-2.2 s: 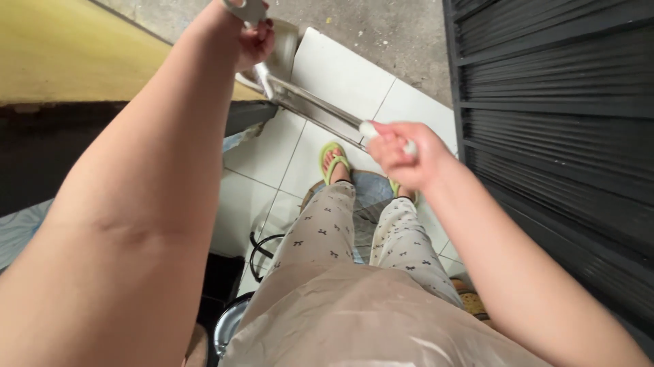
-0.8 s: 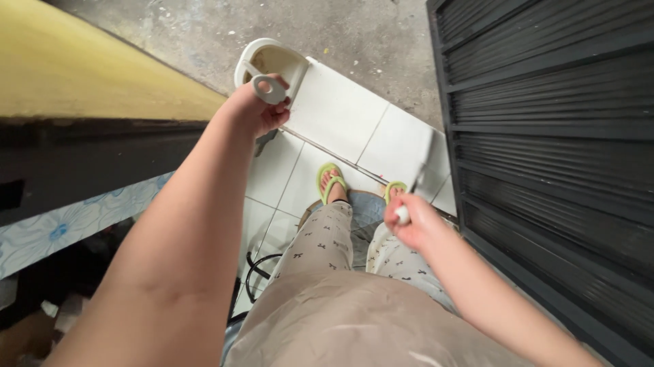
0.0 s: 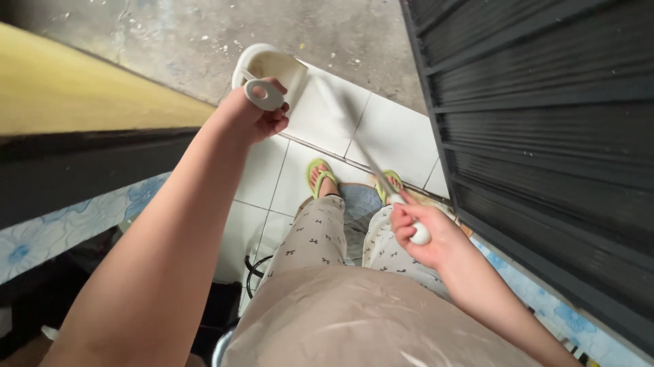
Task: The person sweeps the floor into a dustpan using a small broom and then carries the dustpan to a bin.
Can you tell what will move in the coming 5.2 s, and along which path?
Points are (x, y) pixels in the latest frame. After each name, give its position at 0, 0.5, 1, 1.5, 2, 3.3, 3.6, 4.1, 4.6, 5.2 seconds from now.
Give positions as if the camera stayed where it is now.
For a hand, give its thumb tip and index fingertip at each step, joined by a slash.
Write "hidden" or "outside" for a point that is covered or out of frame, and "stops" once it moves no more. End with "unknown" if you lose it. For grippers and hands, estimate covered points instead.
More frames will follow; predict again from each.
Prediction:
white long-handled dustpan: (272, 71) (321, 94) (339, 113) (335, 108) (300, 112) (341, 143) (349, 155) (337, 161) (333, 171) (346, 167)
small white broom with metal handle: (360, 147) (397, 162) (408, 167) (392, 153) (413, 142) (384, 89) (358, 84) (320, 119) (323, 133) (354, 125)
left hand: (284, 85)/(282, 93) (322, 97)/(325, 103) (333, 99)/(330, 107) (348, 118)/(350, 125) (275, 107)/(279, 115) (337, 145)/(352, 138) (372, 149)/(388, 141) (342, 152)/(352, 138) (333, 160)/(343, 156) (345, 167)/(359, 167)
right hand: (402, 209)/(400, 194) (379, 202)/(386, 189) (459, 204)/(464, 213) (404, 202)/(413, 203) (444, 201)/(447, 191) (440, 132)/(428, 107) (399, 105)/(387, 84) (356, 123)/(354, 116) (396, 127)/(371, 115) (417, 138)/(399, 115)

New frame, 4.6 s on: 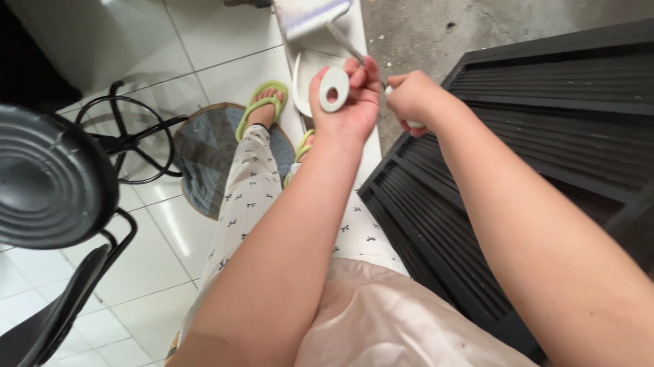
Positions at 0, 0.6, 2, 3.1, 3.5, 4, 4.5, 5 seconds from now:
white long-handled dustpan: (317, 73) (328, 85) (124, 179) (114, 198) (133, 199) (145, 227) (159, 265) (138, 356)
small white broom with metal handle: (341, 39) (371, 66) (222, 146) (177, 223) (205, 163) (225, 205) (235, 202) (203, 285)
left hand: (327, 66)/(340, 72) (326, 85)/(338, 97) (143, 185)/(149, 197) (63, 152)/(64, 165) (83, 192)/(93, 203) (121, 237)/(133, 247) (133, 291)/(141, 292) outside
right hand: (396, 106)/(386, 78) (399, 132)/(403, 104) (266, 202)/(273, 176) (237, 260)/(239, 221) (274, 198)/(283, 166) (271, 234)/(269, 204) (290, 210)/(297, 203) (241, 312)/(243, 311)

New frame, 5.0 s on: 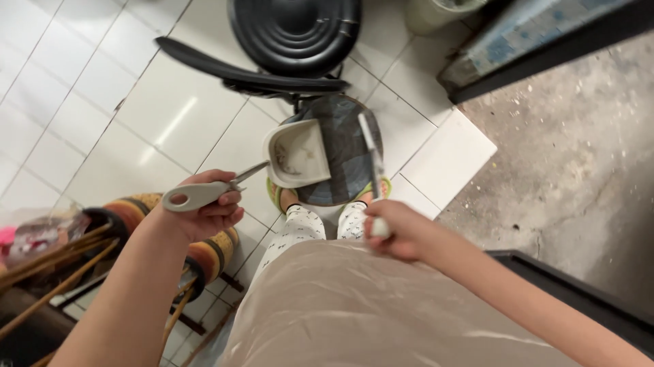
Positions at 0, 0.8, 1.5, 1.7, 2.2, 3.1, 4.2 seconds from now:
white long-handled dustpan: (292, 155) (194, 165) (134, 152) (145, 148) (140, 137) (62, 70) (68, 36)
small white broom with metal handle: (374, 168) (220, 167) (74, 64) (86, 13) (11, 93) outside outside
left hand: (230, 173)/(221, 185) (71, 199)/(71, 208) outside outside outside outside outside
right hand: (367, 211)/(371, 211) (230, 202)/(232, 202) (126, 111)/(131, 111) (124, 59)/(126, 58) (54, 71)/(65, 76) outside outside

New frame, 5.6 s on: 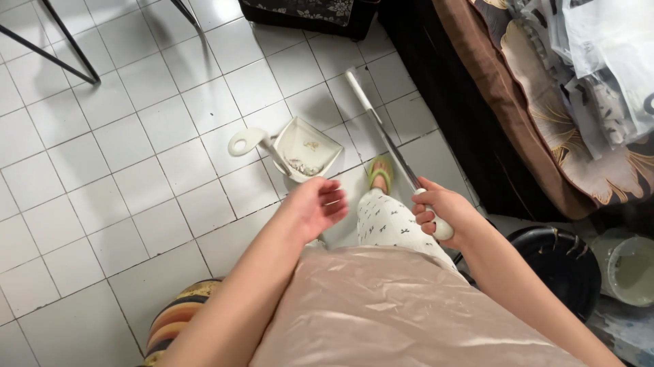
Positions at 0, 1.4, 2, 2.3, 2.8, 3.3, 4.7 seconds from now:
small white broom with metal handle: (386, 139) (436, 39) (405, 88) (431, 36) (412, 86) (428, 50) (427, 69)
left hand: (328, 184)/(336, 186) (220, 142)/(189, 158) (272, 129)/(242, 139) (275, 125)/(248, 145) (257, 120)/(251, 138) stops
right hand: (416, 198)/(420, 178) (489, 77)/(480, 60) (488, 102)/(462, 100) (486, 70)/(474, 51) (489, 88)/(465, 85) (467, 85)/(457, 66) (504, 103)/(485, 90)

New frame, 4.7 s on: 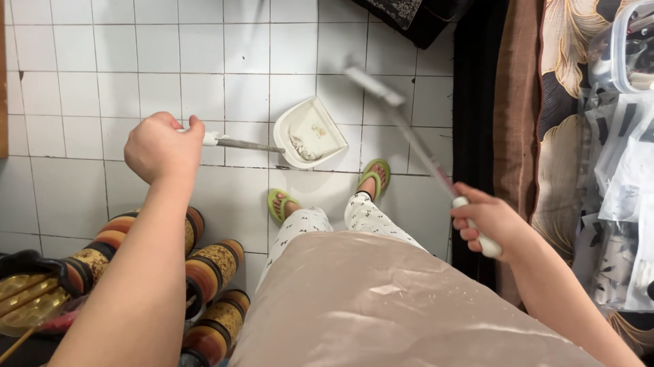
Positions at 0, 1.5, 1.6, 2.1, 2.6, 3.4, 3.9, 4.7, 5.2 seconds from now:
white long-handled dustpan: (307, 135) (298, 115) (296, 107) (295, 104) (298, 104) (306, 108) (308, 109) (236, 133) (133, 158)
small white broom with metal handle: (411, 137) (406, 138) (424, 124) (391, 139) (392, 83) (380, 152) (451, 161) (367, 135) (286, 148)
left hand: (194, 123)/(179, 138) (173, 99)/(161, 121) (176, 94)/(163, 115) (189, 83)/(174, 101) (187, 87)/(175, 106) (189, 90)/(178, 110) (195, 108)/(182, 127) (165, 176)/(165, 180) (76, 195)/(90, 178)
right hand: (458, 216)/(460, 187) (478, 202)/(470, 177) (486, 201)/(485, 171) (422, 208)/(423, 181) (455, 139)/(448, 112) (417, 214)/(419, 197) (441, 228)/(458, 214) (397, 212)/(410, 190) (283, 211)/(301, 184)

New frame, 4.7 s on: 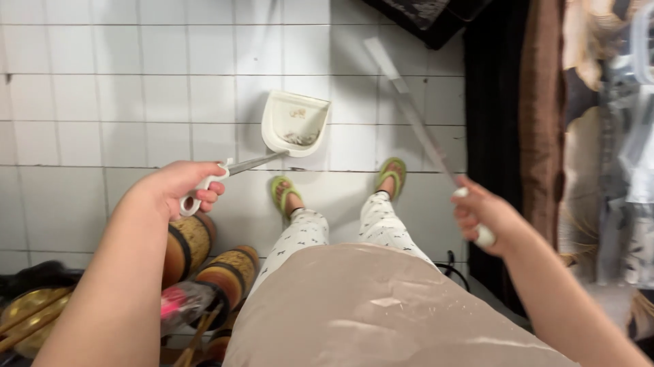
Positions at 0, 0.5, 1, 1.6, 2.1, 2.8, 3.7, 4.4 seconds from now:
white long-handled dustpan: (293, 124) (177, 154) (142, 153) (124, 88) outside outside outside outside
small white broom with metal handle: (417, 124) (326, 142) (181, 149) (230, 2) outside outside outside outside
left hand: (222, 170)/(220, 175) (123, 194)/(132, 177) (101, 180)/(104, 165) (71, 98)/(79, 87) (65, 13)/(74, 16) outside outside outside
right hand: (456, 199)/(460, 178) (326, 206)/(340, 179) (234, 191)/(242, 174) (253, 49)/(272, 38) outside outside outside outside

